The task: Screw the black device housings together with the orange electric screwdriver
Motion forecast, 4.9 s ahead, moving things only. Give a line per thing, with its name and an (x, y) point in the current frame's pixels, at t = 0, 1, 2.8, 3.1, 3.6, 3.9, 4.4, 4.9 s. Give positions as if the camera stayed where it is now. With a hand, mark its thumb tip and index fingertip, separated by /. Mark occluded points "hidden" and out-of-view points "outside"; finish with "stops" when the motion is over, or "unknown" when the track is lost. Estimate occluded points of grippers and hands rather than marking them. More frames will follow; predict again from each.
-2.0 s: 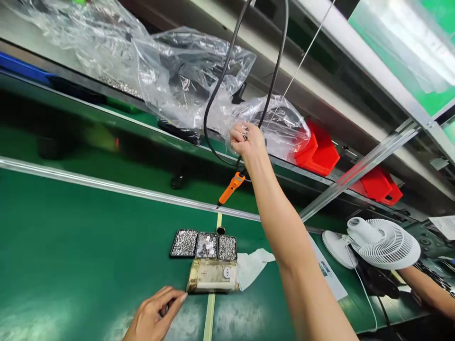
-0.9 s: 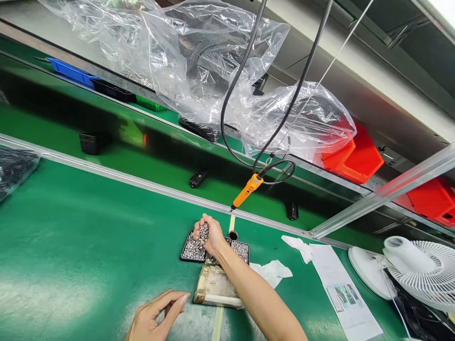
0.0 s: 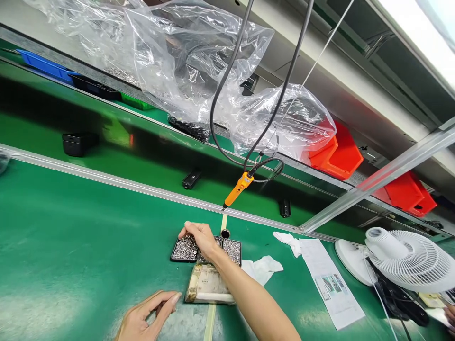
left hand: (177, 300)/(180, 298) (180, 295)/(180, 303) (167, 269)/(165, 263) (166, 240)/(164, 237) (164, 239)/(163, 238) (168, 239)/(166, 239) stops
right hand: (186, 221)/(180, 237) (204, 215)/(186, 225) (268, 268)/(265, 263) (238, 259)/(235, 253) (235, 255)/(233, 255) (238, 256)/(235, 256) (234, 286)/(231, 285) (236, 284)/(232, 284)

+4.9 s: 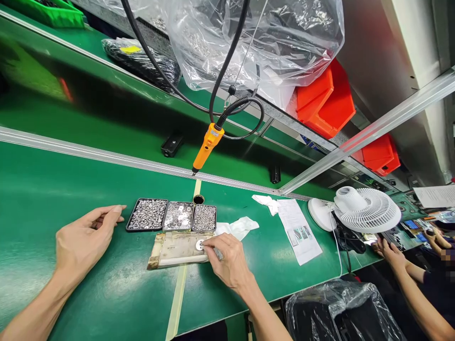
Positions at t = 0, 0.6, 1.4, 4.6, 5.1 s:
black device housing: outside outside outside (230, 257) (210, 237)
left hand: (119, 211)/(123, 209) (121, 210)/(124, 208) (121, 210)/(124, 209) (209, 296)/(208, 269) (195, 242)/(198, 219)
right hand: (207, 247)/(203, 247) (205, 245)/(202, 247) (205, 245)/(202, 247) (216, 280)/(217, 251) (219, 246)/(227, 221)

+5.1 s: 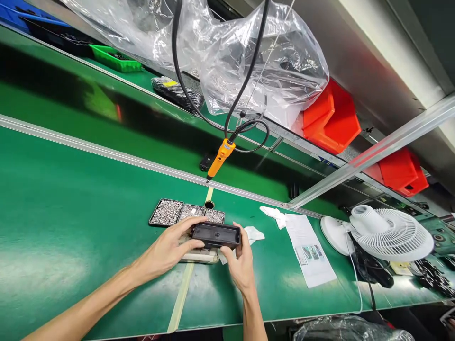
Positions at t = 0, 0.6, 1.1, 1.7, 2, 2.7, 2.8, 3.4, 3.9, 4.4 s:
black device housing: (215, 235) (209, 242) stops
left hand: (202, 239)/(207, 220) (191, 250)/(198, 228) (192, 252)/(199, 229) (193, 247)/(201, 230) (191, 247)/(199, 230) (200, 211)/(197, 218) (200, 210)/(198, 215) (206, 239)/(205, 244) (196, 254)/(208, 244) (177, 213)/(181, 211)
right hand: (223, 247)/(232, 225) (222, 251)/(228, 230) (223, 255)/(226, 231) (223, 248)/(219, 233) (225, 250)/(220, 234) (235, 236)/(227, 231) (234, 236)/(226, 231) (234, 235)/(226, 232) stops

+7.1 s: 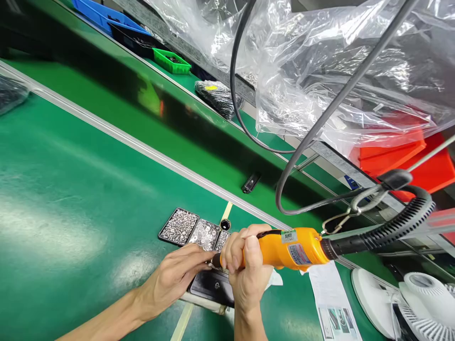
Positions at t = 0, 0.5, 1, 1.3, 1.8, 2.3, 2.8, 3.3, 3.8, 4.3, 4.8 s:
orange electric screwdriver: (276, 250) (273, 211) (256, 205) (254, 206) (260, 208) (259, 207) (259, 207) (279, 217) (280, 278) (274, 279) (272, 295)
left hand: (203, 261)/(218, 255) (207, 305)/(218, 256) (209, 311)/(218, 265) (208, 310)/(218, 265) (210, 306)/(219, 266) (209, 305)/(217, 266) (208, 304)/(217, 267) (209, 305)/(216, 269) (209, 308)/(217, 270) (209, 310)/(218, 269) (209, 299)/(216, 271)
right hand: (251, 233)/(245, 237) (260, 198)/(259, 205) (245, 195)/(247, 200) (242, 195)/(245, 202) (249, 197)/(251, 202) (247, 196)/(250, 202) (247, 196)/(249, 202) (264, 203)/(266, 210) (258, 256)/(254, 263) (250, 259)/(248, 267) (243, 266)/(242, 286)

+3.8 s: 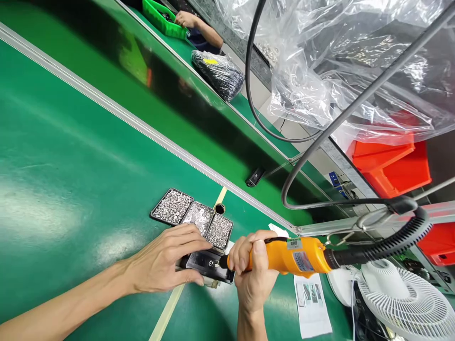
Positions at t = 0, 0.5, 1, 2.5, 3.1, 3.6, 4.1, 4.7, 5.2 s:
orange electric screwdriver: (281, 256) (272, 256) (270, 269) (255, 156) stops
black device housing: (209, 264) (207, 264) (206, 263) (186, 211) (186, 208) (183, 209) (184, 209) stops
white wiping cloth: hidden hidden hidden (198, 211) (190, 209) (195, 226) (174, 217) (180, 218) (179, 218)
left hand: (204, 282)/(213, 248) (205, 283)/(213, 248) (204, 274)/(212, 250) (186, 197)/(198, 200) (181, 193)/(193, 194) (181, 191)/(196, 199) stops
right hand: (259, 237)/(254, 242) (250, 239)/(248, 246) (243, 245)/(241, 262) (188, 228)/(184, 213) (185, 228)/(181, 203) (208, 219)/(206, 208) (185, 221)/(181, 209) (190, 220)/(184, 209) (190, 219)/(185, 205)

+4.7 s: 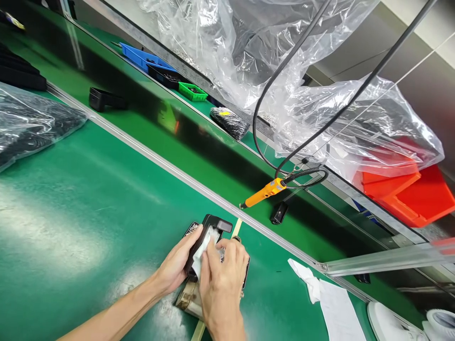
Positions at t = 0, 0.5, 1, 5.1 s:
white wiping cloth: (204, 252) (204, 252) (256, 272) (276, 291)
right hand: (211, 254)/(207, 243) (211, 253)/(208, 240) (264, 250)/(250, 252) (234, 266)/(234, 266)

